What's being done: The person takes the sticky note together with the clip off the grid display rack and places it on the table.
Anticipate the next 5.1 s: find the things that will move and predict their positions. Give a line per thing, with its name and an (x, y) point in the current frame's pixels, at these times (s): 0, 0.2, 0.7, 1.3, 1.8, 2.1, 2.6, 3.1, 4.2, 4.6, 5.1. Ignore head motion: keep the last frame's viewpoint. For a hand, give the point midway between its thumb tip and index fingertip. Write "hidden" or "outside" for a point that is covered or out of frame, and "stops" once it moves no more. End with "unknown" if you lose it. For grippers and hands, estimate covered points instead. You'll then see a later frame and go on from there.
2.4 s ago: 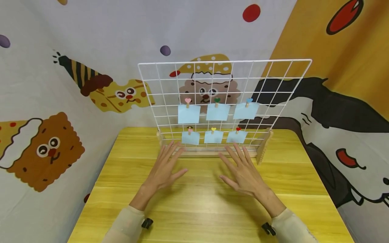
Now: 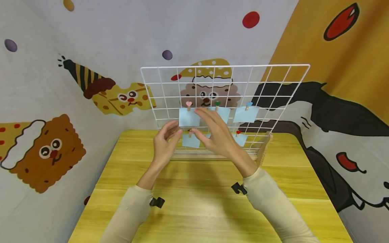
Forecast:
light blue sticky note: (189, 117) (189, 117) (189, 117) (189, 117) (186, 117) (186, 117) (186, 117) (186, 117) (185, 122) (182, 129) (176, 144)
pink heart wooden clip: (189, 105) (189, 105) (189, 105) (189, 105) (189, 108) (189, 108) (189, 107) (189, 108) (188, 110) (193, 118) (209, 133)
left hand: (180, 126) (180, 126) (181, 124) (181, 123) (182, 123) (182, 123) (182, 123) (182, 123) (178, 127) (175, 134) (168, 150)
right hand: (194, 121) (193, 117) (188, 111) (187, 107) (188, 106) (189, 106) (188, 106) (189, 106) (190, 109) (194, 117) (210, 133)

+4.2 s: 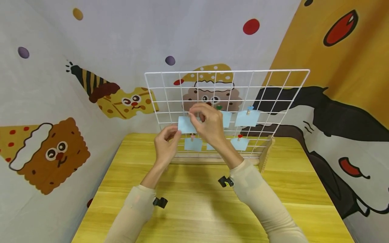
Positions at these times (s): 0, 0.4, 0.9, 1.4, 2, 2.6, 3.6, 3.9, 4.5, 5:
light blue sticky note: (187, 125) (184, 132) (178, 147) (175, 156) (176, 167) (177, 172) stops
pink heart wooden clip: (190, 113) (195, 122) (210, 136) (226, 150) (240, 162) (250, 169) (258, 176) (251, 180) (248, 180) (247, 180)
left hand: (180, 130) (177, 137) (170, 153) (168, 164) (170, 174) (170, 177) stops
right hand: (191, 112) (196, 121) (212, 136) (227, 150) (241, 162) (253, 170) (260, 174) (254, 177) (249, 177) (248, 177)

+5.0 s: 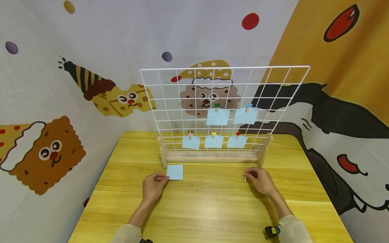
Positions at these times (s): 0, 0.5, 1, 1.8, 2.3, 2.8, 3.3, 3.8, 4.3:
left hand: (168, 178) (167, 178) (167, 178) (165, 170) (173, 162) (182, 156) (189, 149) (195, 141) (201, 136)
right hand: (247, 175) (247, 175) (247, 175) (250, 169) (250, 159) (249, 151) (246, 143) (242, 135) (236, 128)

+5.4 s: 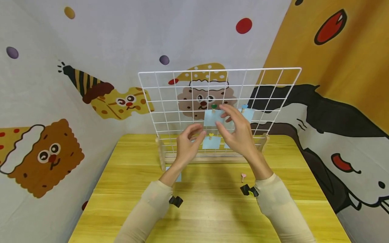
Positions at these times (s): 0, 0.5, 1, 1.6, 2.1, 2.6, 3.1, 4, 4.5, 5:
light blue sticky note: (214, 118) (214, 118) (214, 118) (209, 119) (210, 119) (211, 118) (211, 118) (212, 123) (207, 130) (196, 141)
green heart wooden clip: (214, 109) (214, 109) (214, 109) (213, 109) (214, 109) (215, 109) (215, 108) (216, 110) (219, 117) (226, 131)
left hand: (205, 129) (206, 128) (206, 126) (206, 124) (207, 125) (207, 125) (207, 125) (205, 130) (199, 138) (189, 149)
right hand: (219, 115) (215, 111) (214, 110) (214, 108) (215, 107) (215, 107) (216, 106) (217, 107) (221, 116) (229, 131)

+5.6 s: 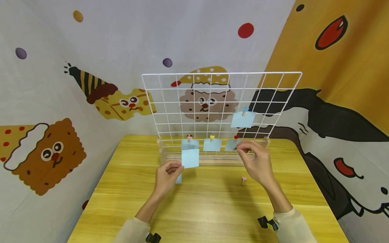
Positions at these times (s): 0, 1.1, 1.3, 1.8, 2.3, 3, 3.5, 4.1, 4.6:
light blue sticky note: (190, 159) (191, 174) stops
green heart wooden clip: (236, 149) (250, 170) (250, 172) (251, 175) (250, 178) (248, 180) stops
left hand: (184, 167) (185, 182) stops
right hand: (239, 150) (253, 171) (253, 173) (254, 176) (253, 179) stops

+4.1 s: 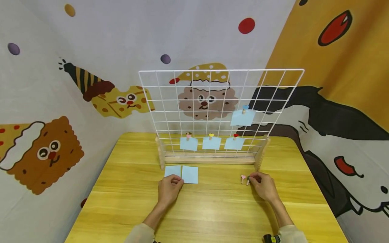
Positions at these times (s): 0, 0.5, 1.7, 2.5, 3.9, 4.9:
left hand: (183, 181) (184, 182) (183, 182) (186, 178) (202, 161) (210, 153)
right hand: (251, 179) (251, 179) (251, 178) (254, 175) (255, 160) (254, 149)

